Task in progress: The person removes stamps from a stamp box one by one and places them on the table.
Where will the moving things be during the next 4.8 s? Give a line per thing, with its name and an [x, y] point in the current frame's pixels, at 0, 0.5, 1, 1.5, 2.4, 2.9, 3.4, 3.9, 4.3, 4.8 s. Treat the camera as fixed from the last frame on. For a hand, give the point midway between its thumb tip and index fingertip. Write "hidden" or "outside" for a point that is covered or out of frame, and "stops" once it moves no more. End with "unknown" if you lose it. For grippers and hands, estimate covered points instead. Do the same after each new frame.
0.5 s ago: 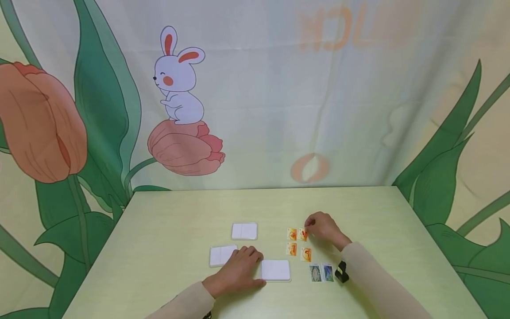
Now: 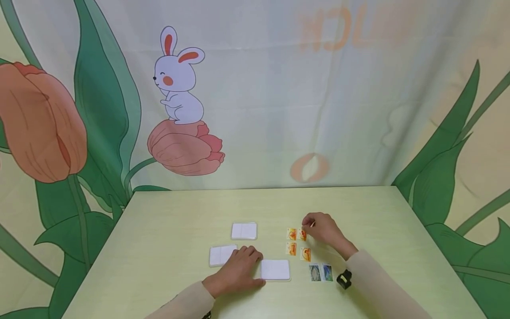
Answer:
left hand: [257, 258] [258, 257] [267, 243] [282, 229] [305, 225] [311, 228] [314, 233] stops
right hand: [292, 219] [294, 223] [303, 225] [311, 224] [322, 232] [323, 236] stops

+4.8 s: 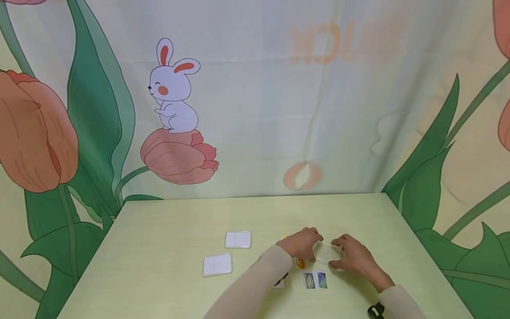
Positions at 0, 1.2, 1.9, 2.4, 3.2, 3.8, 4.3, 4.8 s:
clear plastic box lid: [326, 253] [312, 246] [294, 254] [281, 265] [272, 276] stops
left hand: [306, 240] [292, 237] [279, 244] [267, 253] [259, 264] stops
right hand: [316, 244] [304, 238] [290, 244] [279, 254] [272, 264] stops

